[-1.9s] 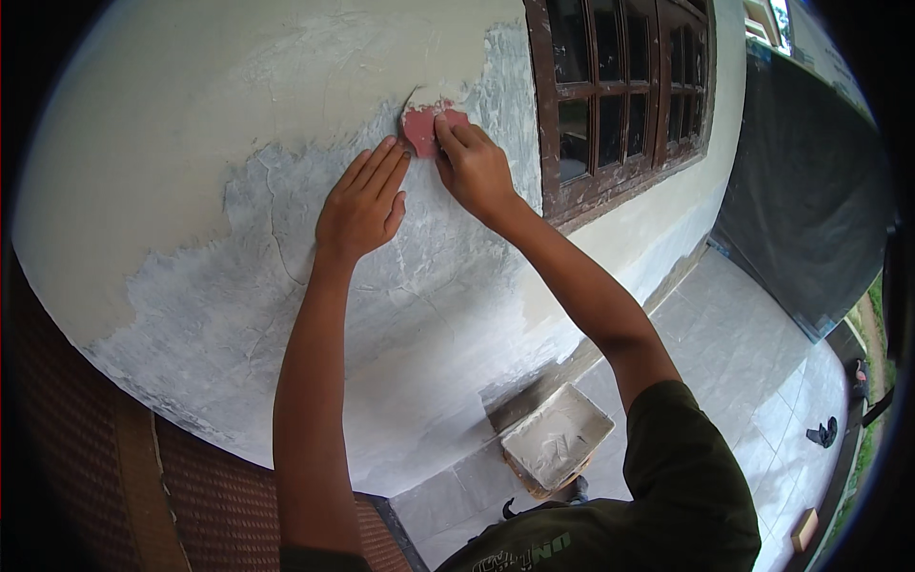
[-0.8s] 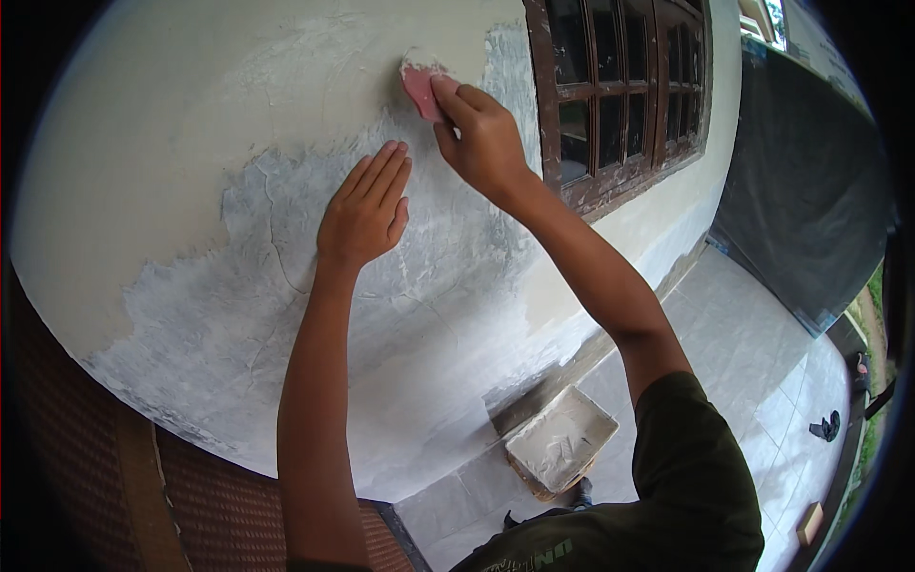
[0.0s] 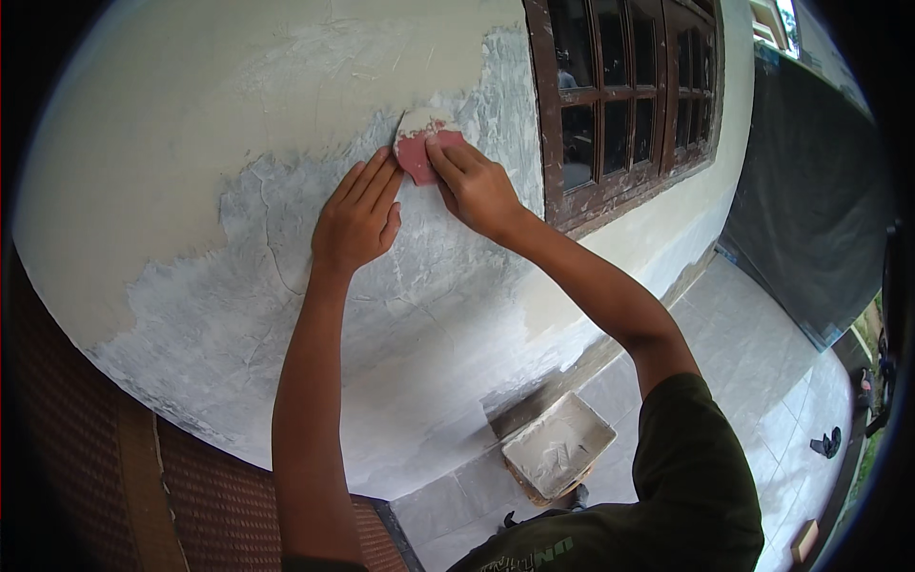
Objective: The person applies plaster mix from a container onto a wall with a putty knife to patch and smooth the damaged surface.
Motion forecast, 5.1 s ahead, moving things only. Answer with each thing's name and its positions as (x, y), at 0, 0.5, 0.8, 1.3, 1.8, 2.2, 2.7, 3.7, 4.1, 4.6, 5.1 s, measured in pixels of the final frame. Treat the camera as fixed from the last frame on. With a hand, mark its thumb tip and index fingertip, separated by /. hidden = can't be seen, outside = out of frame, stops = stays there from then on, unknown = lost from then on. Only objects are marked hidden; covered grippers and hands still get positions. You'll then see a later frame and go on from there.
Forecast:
red plastic putty knife: (423, 147) (416, 159) (429, 46) (408, 75) (452, 62) (461, 50) (442, 49) (425, 41) (443, 61) (439, 91) (429, 83)
right hand: (445, 166)/(431, 134) (442, 169)/(425, 139) (448, 82)/(436, 50) (433, 104)/(415, 76) (469, 97)/(458, 66) (475, 90)/(468, 59) (457, 85)/(448, 51) (444, 77)/(435, 46) (464, 95)/(452, 62) (461, 122)/(448, 88) (450, 115)/(438, 79)

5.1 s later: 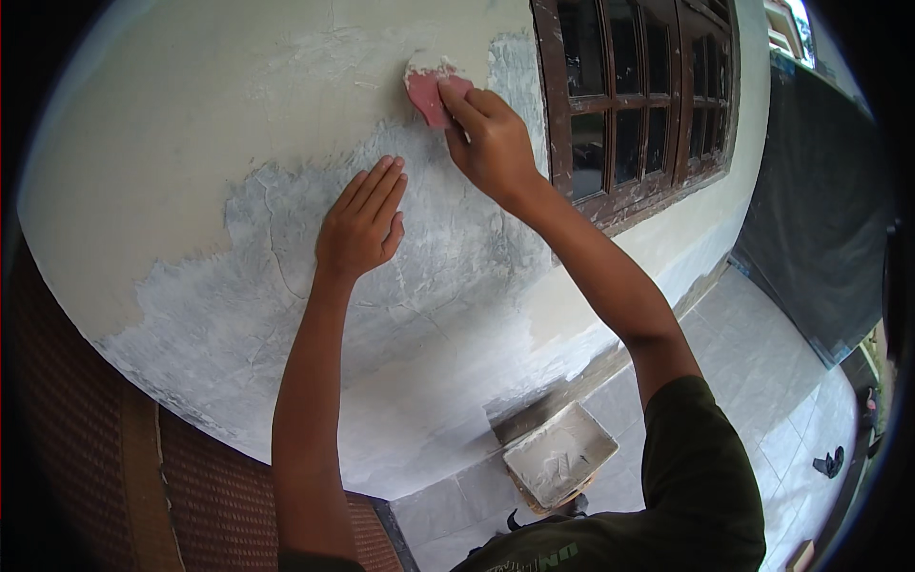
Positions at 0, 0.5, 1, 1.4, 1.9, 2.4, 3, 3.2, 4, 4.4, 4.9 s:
red plastic putty knife: (432, 92) (422, 89) (446, 75) (424, 160) (409, 164) (421, 146) (417, 76) (397, 133) (451, 61) (409, 126) (441, 135)
right hand: (453, 124)/(441, 88) (449, 120)/(436, 85) (464, 110)/(453, 75) (449, 178)/(437, 142) (444, 176)/(422, 142) (449, 166)/(431, 132) (435, 111)/(422, 79) (424, 159)/(401, 127) (462, 97)/(451, 63) (442, 146)/(422, 110) (471, 155)/(456, 121)

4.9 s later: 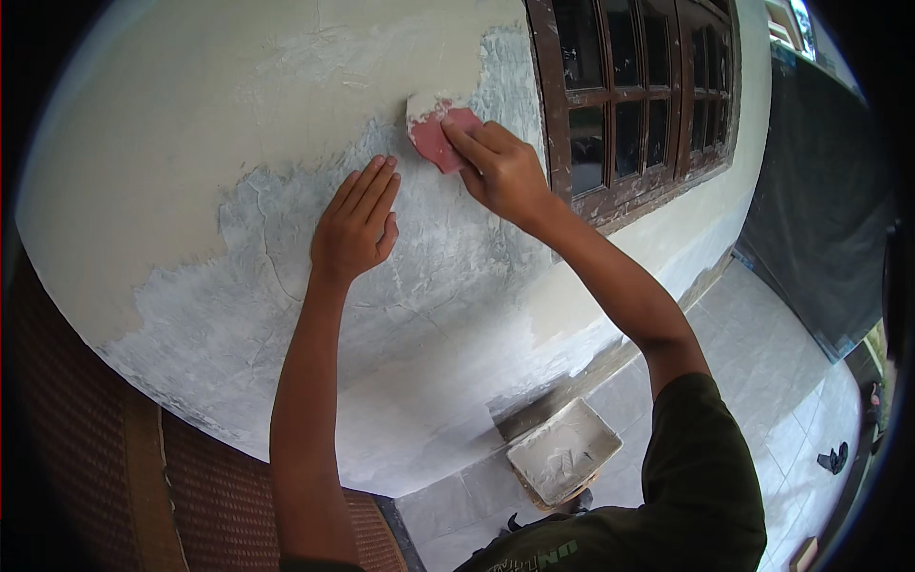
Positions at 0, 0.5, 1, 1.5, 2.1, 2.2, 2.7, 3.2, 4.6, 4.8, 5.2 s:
red plastic putty knife: (436, 132) (432, 140) (458, 152) (446, 169) (444, 73) (448, 43) (437, 46) (462, 40) (429, 75) (451, 119) (463, 75)
right hand: (467, 151)/(450, 117) (466, 157)/(445, 123) (485, 166)/(463, 128) (474, 187)/(455, 150) (465, 110)/(455, 70) (465, 77)/(458, 40) (458, 76)/(448, 36) (480, 73)/(470, 36) (446, 113)/(434, 77) (469, 149)/(457, 112) (478, 106)/(469, 72)

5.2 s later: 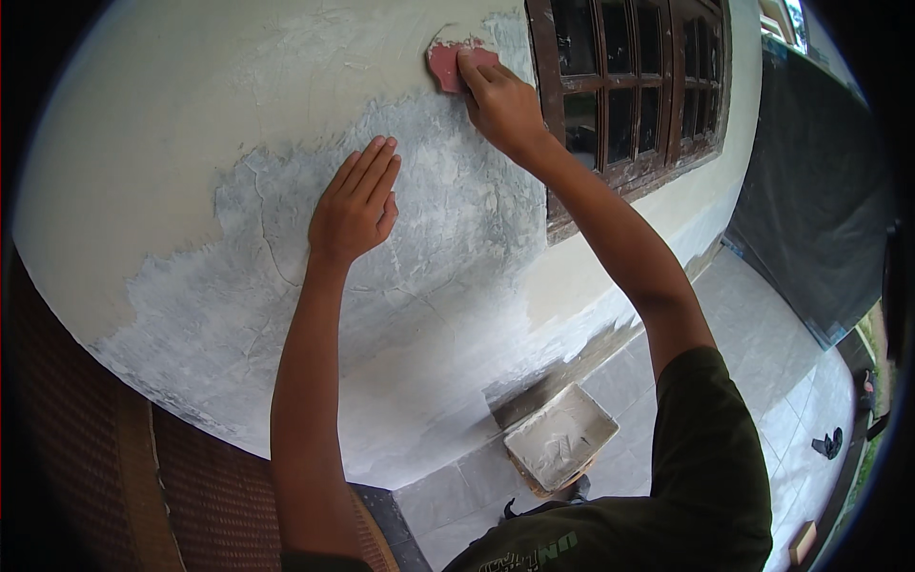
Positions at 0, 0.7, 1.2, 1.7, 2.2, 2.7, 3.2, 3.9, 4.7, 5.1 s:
red plastic putty knife: (455, 60) (442, 153) (533, 255) (573, 391) (571, 465) (575, 501) (614, 485) (569, 475) (570, 465) (568, 465)
right hand: (469, 91)/(460, 57) (459, 181)/(445, 156) (547, 263)/(534, 263) (578, 398)/(573, 395) (584, 465)/(575, 462) (588, 498)/(583, 499) (612, 490)/(613, 493) (577, 463)/(576, 467) (580, 457)/(573, 460) (572, 457)/(565, 459)

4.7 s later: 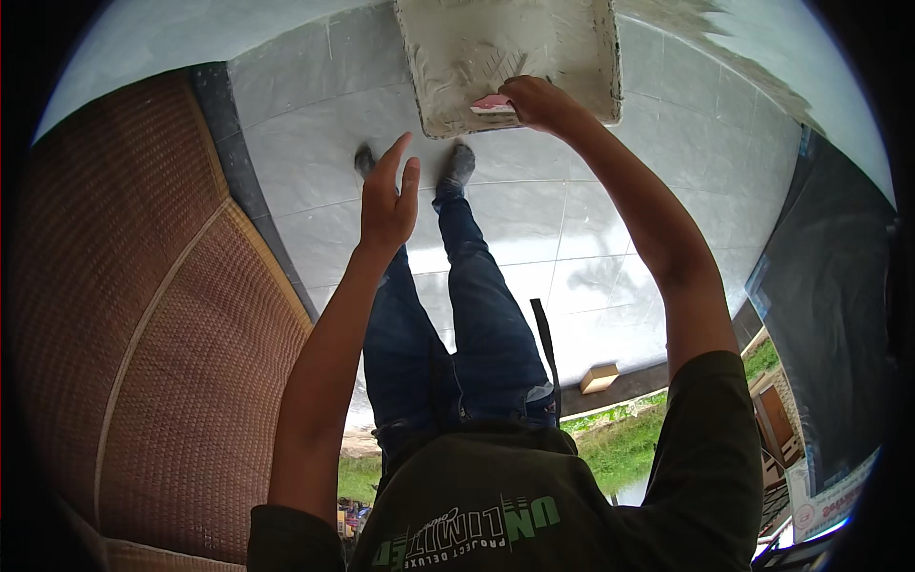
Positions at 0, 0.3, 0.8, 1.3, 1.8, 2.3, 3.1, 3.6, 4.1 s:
red plastic putty knife: (493, 104) (491, 103) (501, 64) (685, 34) hidden hidden hidden hidden hidden
left hand: (415, 160)/(408, 135) (411, 162)/(404, 138) (359, 138)/(355, 110) outside unknown
right hand: (518, 106)/(504, 100) (505, 96)/(493, 90) (527, 66)/(509, 62) (703, 63)/(679, 40) unknown

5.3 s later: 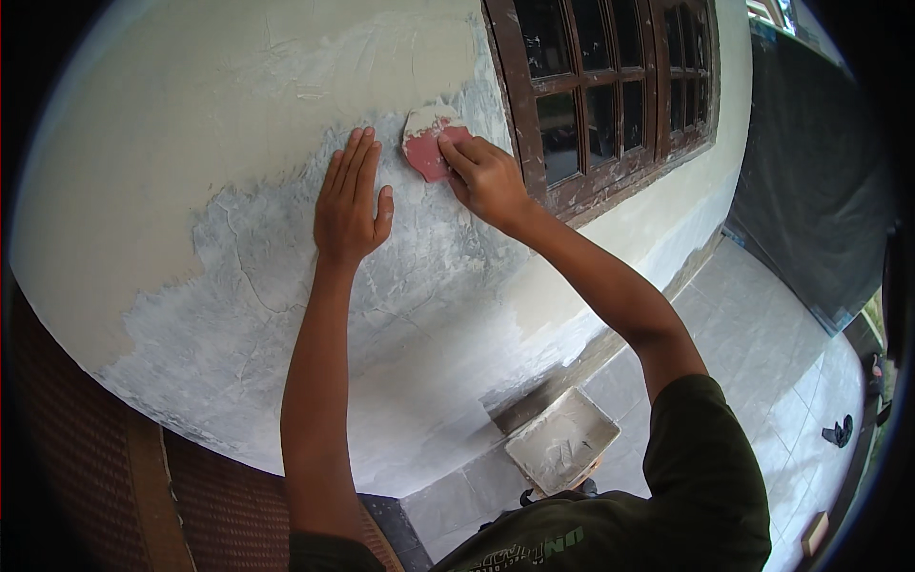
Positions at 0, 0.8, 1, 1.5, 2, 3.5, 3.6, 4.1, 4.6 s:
red plastic putty knife: (432, 144) (455, 48) (435, 157) (417, 171) (409, 167) (424, 155) (444, 78) (451, 66) (443, 39)
right hand: (451, 165)/(438, 136) (472, 79)/(464, 50) (460, 172)/(445, 140) (443, 188)/(428, 153) (444, 174)/(425, 143) (455, 168)/(436, 136) (468, 109)/(457, 74) (471, 97)/(465, 62) (460, 79)/(450, 46)

